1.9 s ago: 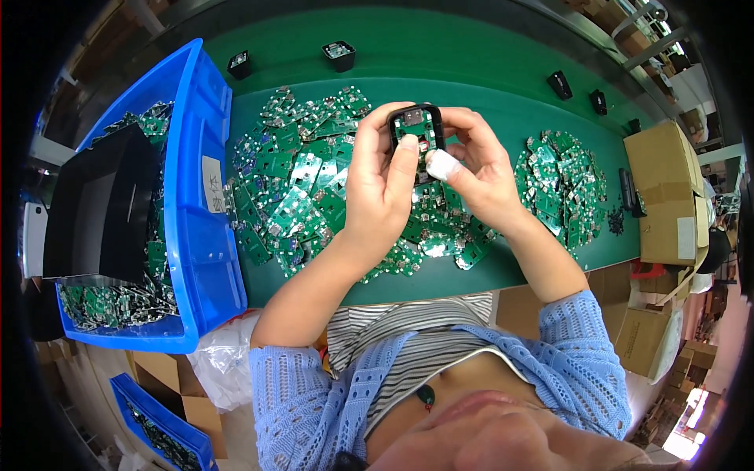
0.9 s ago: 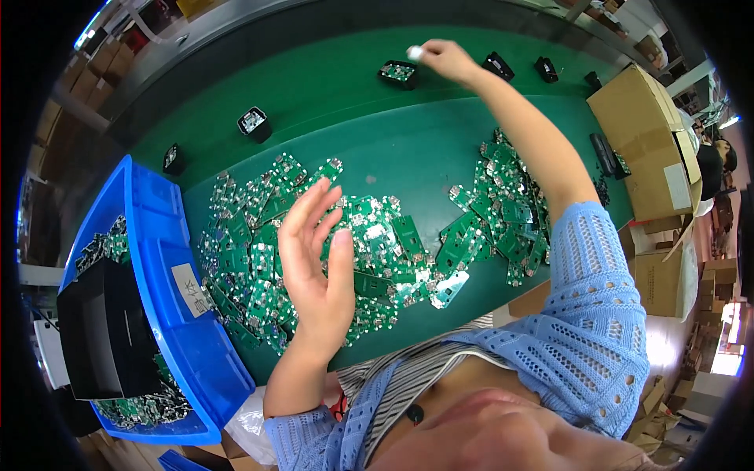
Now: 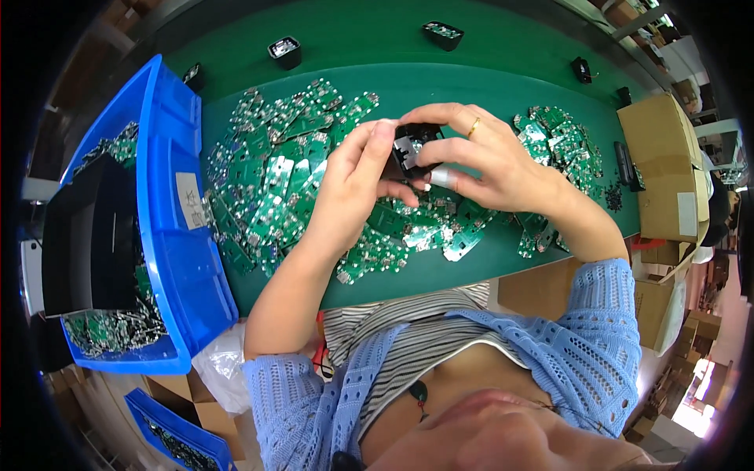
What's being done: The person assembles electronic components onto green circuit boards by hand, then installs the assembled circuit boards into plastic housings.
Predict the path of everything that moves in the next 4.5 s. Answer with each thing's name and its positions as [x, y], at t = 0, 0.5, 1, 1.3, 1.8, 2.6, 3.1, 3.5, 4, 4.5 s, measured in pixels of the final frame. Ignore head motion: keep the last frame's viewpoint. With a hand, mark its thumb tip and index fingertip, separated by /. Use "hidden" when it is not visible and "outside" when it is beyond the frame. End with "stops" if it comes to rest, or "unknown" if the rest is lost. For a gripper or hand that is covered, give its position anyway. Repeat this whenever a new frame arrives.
black plastic housing: [412, 151] [376, 153] [377, 145] [418, 185] [399, 154] [365, 144] [373, 158] [367, 172] [343, 161] [354, 173]
green circuit board: hidden hidden [438, 143] [436, 131] [402, 90] [403, 150] [414, 124] [408, 133] [400, 120] [418, 143]
left hand: [379, 120]/[408, 123] [344, 105]/[390, 107] [364, 123]/[366, 101] [419, 177]/[425, 155] [400, 135]/[398, 115] [384, 132]/[381, 116] [393, 128]/[392, 118] [401, 136]/[400, 126] [402, 144]/[404, 126] [412, 147]/[410, 135]
right hand: [438, 174]/[422, 158] [445, 113]/[441, 92] [461, 161]/[459, 149] [462, 125]/[449, 115] [432, 123]/[423, 111] [446, 168]/[442, 140] [450, 135]/[449, 116] [427, 151]/[427, 120] [433, 148]/[431, 134] [433, 150]/[430, 135]

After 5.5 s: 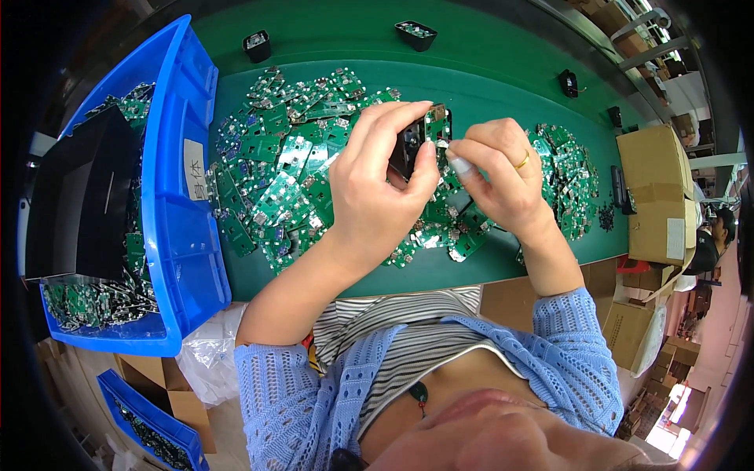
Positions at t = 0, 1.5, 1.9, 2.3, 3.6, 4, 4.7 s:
black plastic housing: [415, 141] [421, 136] [428, 132] [420, 125] [429, 124] [423, 128] [429, 130]
green circuit board: [437, 132] [443, 125] [445, 120] [445, 114] [438, 135] [430, 139] [427, 136]
left hand: [425, 146]/[426, 108] [431, 143]/[431, 103] [429, 141]/[434, 108] [425, 140]/[422, 97] [426, 131]/[421, 101] [424, 135]/[426, 100] [428, 142]/[432, 103]
right hand: [457, 157]/[459, 145] [450, 130]/[448, 108] [447, 123]/[449, 101] [461, 102]/[443, 92] [464, 135]/[469, 122] [449, 143]/[453, 121] [438, 137]/[455, 120]

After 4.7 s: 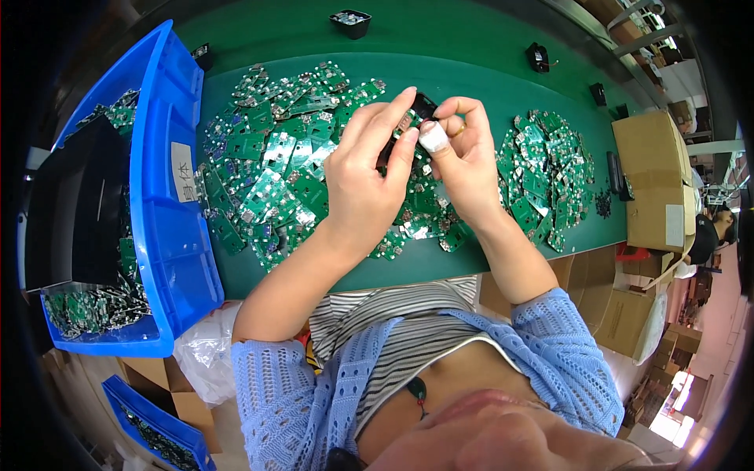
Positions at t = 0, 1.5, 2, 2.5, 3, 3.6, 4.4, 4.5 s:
black plastic housing: [412, 120] [407, 128] [408, 134] [421, 130] [411, 129] [432, 40] [444, 28] [444, 28]
black plastic housing: [537, 58] [537, 58] [537, 58] [537, 58] [537, 58] [537, 58] [499, 36] [474, 56]
green circuit board: [411, 127] [401, 167] [430, 131] [423, 119] [409, 124] [434, 39] [444, 22] [444, 22]
left hand: [412, 133]/[414, 93] [427, 139]/[424, 125] [413, 138]/[418, 109] [433, 142]/[415, 101] [414, 133]/[404, 103] [409, 134]/[374, 84] [393, 136]/[393, 104] [388, 132]/[382, 99]
right hand: [422, 127]/[440, 109] [441, 174]/[431, 151] [457, 149]/[448, 132] [446, 143]/[441, 128] [428, 148]/[422, 105] [442, 41]/[436, 33] [486, 50]/[503, 27] [461, 85]/[474, 46]

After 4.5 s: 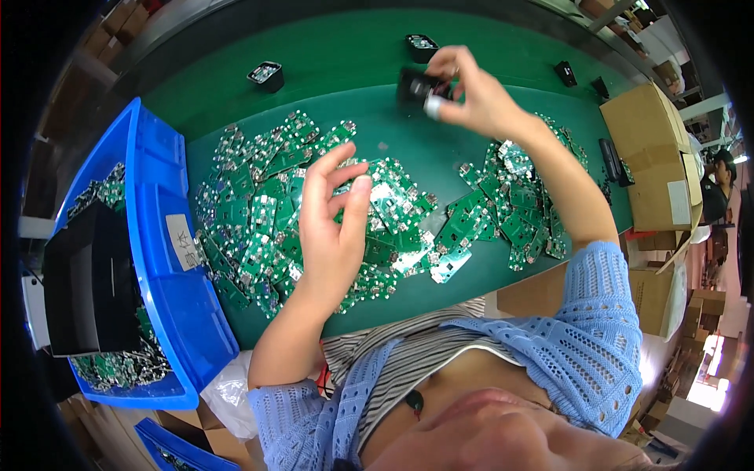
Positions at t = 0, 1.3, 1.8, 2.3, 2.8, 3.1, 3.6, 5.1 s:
black plastic housing: [422, 89] [329, 184] [328, 185] [331, 199] [337, 186] [334, 189] [342, 195] [324, 208]
green circuit board: hidden hidden [423, 144] [370, 146] [389, 125] [389, 130] [383, 157] [379, 169]
left hand: [359, 179]/[349, 144] [342, 155]/[339, 135] [342, 156]/[343, 138] [352, 156]/[350, 145] [352, 158]/[351, 139] [349, 160]/[345, 138] [365, 161]/[365, 134] [371, 171]/[361, 149]
right hand: [433, 105]/[439, 61] [402, 223]/[402, 181] [436, 155]/[422, 121] [405, 154]/[411, 117] [418, 132]/[426, 99] [424, 131]/[422, 100] [405, 158]/[408, 130] [409, 174]/[404, 161]

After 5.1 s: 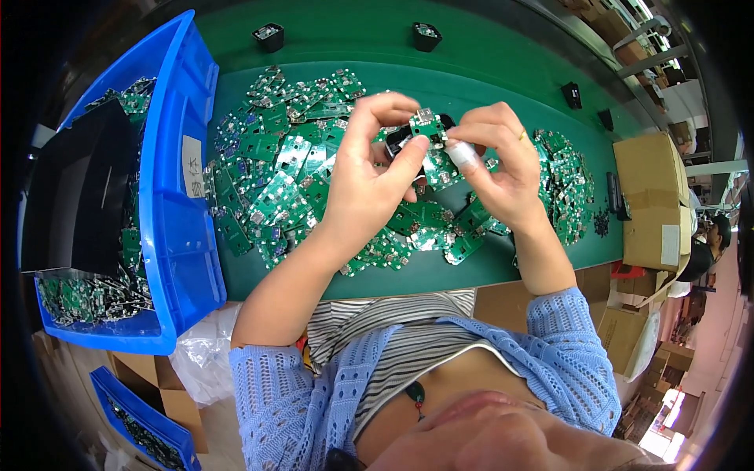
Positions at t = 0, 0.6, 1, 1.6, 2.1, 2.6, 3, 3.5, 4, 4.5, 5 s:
black plastic housing: [408, 139] [407, 143] [407, 143] [404, 143] [413, 141] [418, 134] [413, 130] [425, 148] [416, 127] [412, 134] [415, 135]
green circuit board: [430, 135] [428, 134] [429, 134] [427, 131] [432, 129] [425, 123] [424, 127] [466, 143] [411, 176] [409, 166] [417, 166]
left hand: [425, 134]/[418, 112] [419, 143]/[415, 109] [421, 146]/[417, 110] [417, 143]/[416, 110] [422, 143]/[419, 111] [416, 139]/[418, 110] [417, 135]/[417, 103] [400, 113]/[427, 122] [397, 108]/[411, 119] [420, 142]/[410, 115] [417, 138]/[413, 120]
right hand: [453, 149]/[456, 134] [452, 158]/[450, 142] [451, 159]/[446, 142] [435, 165]/[439, 122] [444, 138]/[440, 113] [431, 133]/[439, 111] [452, 133]/[438, 111] [495, 130]/[506, 118] [438, 191]/[445, 169] [437, 186]/[424, 159] [439, 185]/[427, 171]

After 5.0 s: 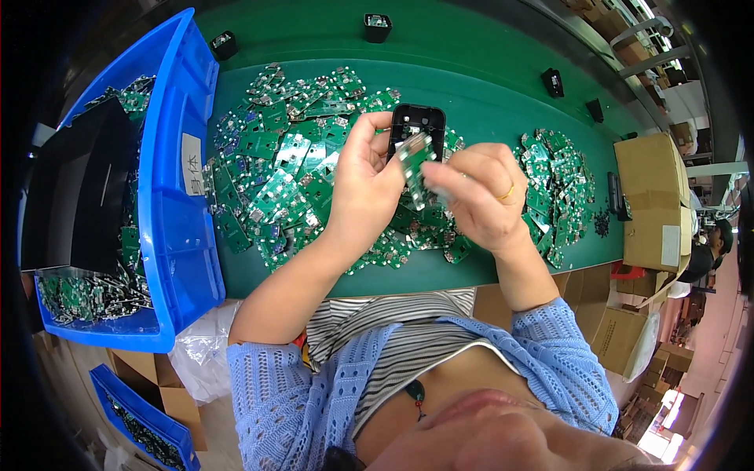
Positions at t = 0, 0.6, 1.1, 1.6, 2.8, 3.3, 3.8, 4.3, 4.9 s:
black plastic housing: [416, 133] [439, 140] [431, 144] [431, 149] [471, 49] stops
black plastic housing: [553, 82] [553, 82] [553, 82] [553, 82] [526, 67] [436, 152] [396, 118] [397, 129] [406, 140]
green circuit board: [417, 165] [442, 133] [432, 139] [432, 143] [474, 44] stops
left hand: [418, 136]/[413, 118] [432, 146]/[426, 114] [426, 148]/[418, 117] [424, 152]/[417, 119] [407, 148]/[410, 115] [425, 151]/[424, 128] [380, 117]/[378, 102] [395, 122]/[391, 111] [403, 132]/[404, 126]
right hand: [439, 183]/[427, 170] [459, 151]/[453, 135] [442, 163]/[439, 110] [440, 165]/[441, 110] [526, 72]/[538, 59] [460, 173]/[460, 165] [442, 154]/[429, 123] [476, 137]/[467, 123] [484, 160]/[483, 126]

